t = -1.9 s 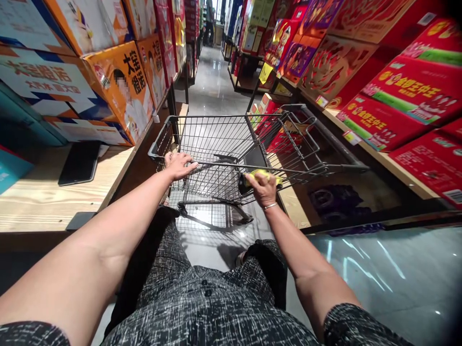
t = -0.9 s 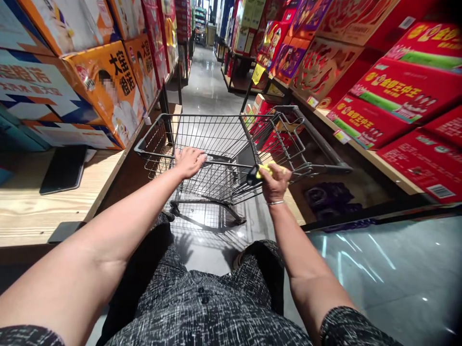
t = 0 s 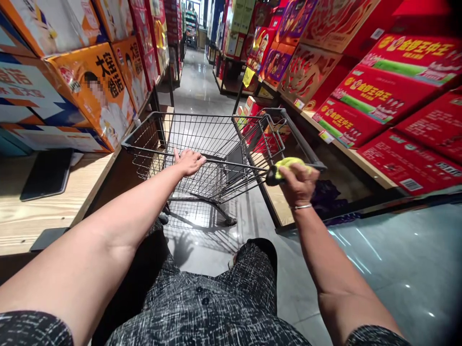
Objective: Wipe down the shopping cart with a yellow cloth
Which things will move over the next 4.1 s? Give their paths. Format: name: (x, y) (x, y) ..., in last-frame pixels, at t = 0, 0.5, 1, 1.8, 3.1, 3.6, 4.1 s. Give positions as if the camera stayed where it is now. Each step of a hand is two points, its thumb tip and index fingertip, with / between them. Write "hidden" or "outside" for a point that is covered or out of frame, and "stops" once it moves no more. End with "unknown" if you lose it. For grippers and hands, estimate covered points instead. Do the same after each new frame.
yellow and gray cloth: (286, 169) (229, 191) (284, 176) (326, 179) (302, 173) (321, 176) (279, 197)
gray wire shopping cart: (206, 154) (212, 153) (211, 154) (212, 159) (209, 149) (210, 156) (216, 162)
left hand: (206, 158)/(202, 162) (239, 167)/(236, 166) (238, 168)/(236, 167) (241, 178)/(240, 176) (218, 149)/(216, 154) (217, 157)/(217, 164) (202, 162)/(202, 151)
right hand: (285, 174)/(280, 168) (233, 198)/(225, 194) (287, 178)/(283, 175) (333, 174)/(322, 171) (281, 184)/(287, 174) (308, 185)/(315, 168) (269, 207)/(276, 184)

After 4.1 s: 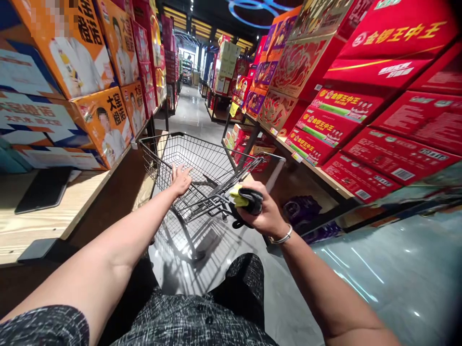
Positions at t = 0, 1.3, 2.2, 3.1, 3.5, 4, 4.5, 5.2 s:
yellow and gray cloth: (245, 200) hidden (216, 168) (263, 181) (183, 175) (265, 181) (222, 192) (223, 183)
gray wire shopping cart: (201, 177) (180, 176) (181, 172) (207, 168) stops
left hand: (190, 178)/(191, 169) (183, 203)/(185, 172) (178, 195)/(177, 163) (172, 181)/(179, 158) (181, 181)/(174, 156) (178, 186)/(178, 175) (197, 183)/(203, 168) (186, 189)/(186, 184)

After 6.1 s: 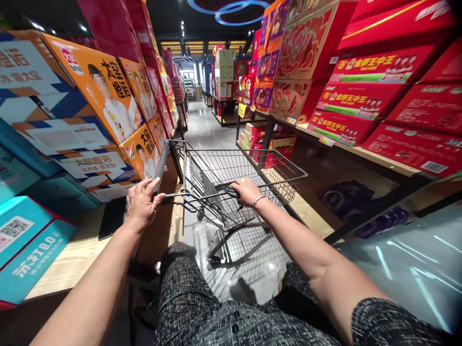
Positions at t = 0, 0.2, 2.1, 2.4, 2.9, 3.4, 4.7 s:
yellow and gray cloth: (236, 188) (228, 193) (225, 186) (233, 178) (239, 171) (248, 183) (230, 230)
gray wire shopping cart: (232, 185) (234, 185) (240, 196) (241, 194) (241, 192) (242, 195) (246, 194)
left hand: (162, 193)/(159, 180) (156, 188)/(154, 179) (193, 159)/(187, 161) (193, 160)/(188, 160) (202, 165)/(193, 160) (207, 171)/(197, 157) (215, 179)/(215, 170)
right hand: (240, 195)/(232, 191) (236, 200)/(229, 195) (232, 198)/(225, 191) (239, 181)/(233, 172) (241, 173)/(237, 171) (247, 190)/(246, 191) (237, 241)/(226, 236)

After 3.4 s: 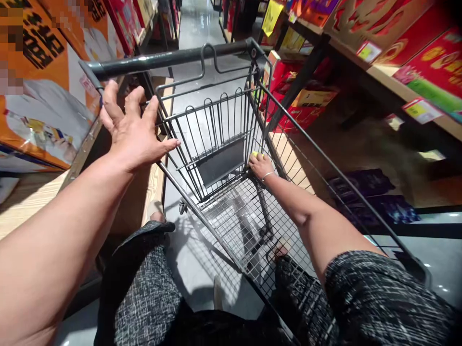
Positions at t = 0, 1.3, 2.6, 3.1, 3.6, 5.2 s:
yellow and gray cloth: (254, 157) (217, 222) (251, 211) (225, 217) (239, 239) (234, 265)
gray wire shopping cart: (249, 197) (259, 201) (255, 205) (247, 205) (243, 208) (242, 220)
left hand: (184, 140)/(164, 99) (201, 161)/(204, 139) (214, 182)/(211, 163) (211, 179)/(208, 162) (227, 225)/(232, 198) (228, 247)/(221, 213)
right hand: (251, 167)/(248, 167) (225, 237)/(211, 229) (259, 220)/(249, 212) (231, 233)/(219, 211) (249, 246)/(239, 241) (243, 283)/(233, 268)

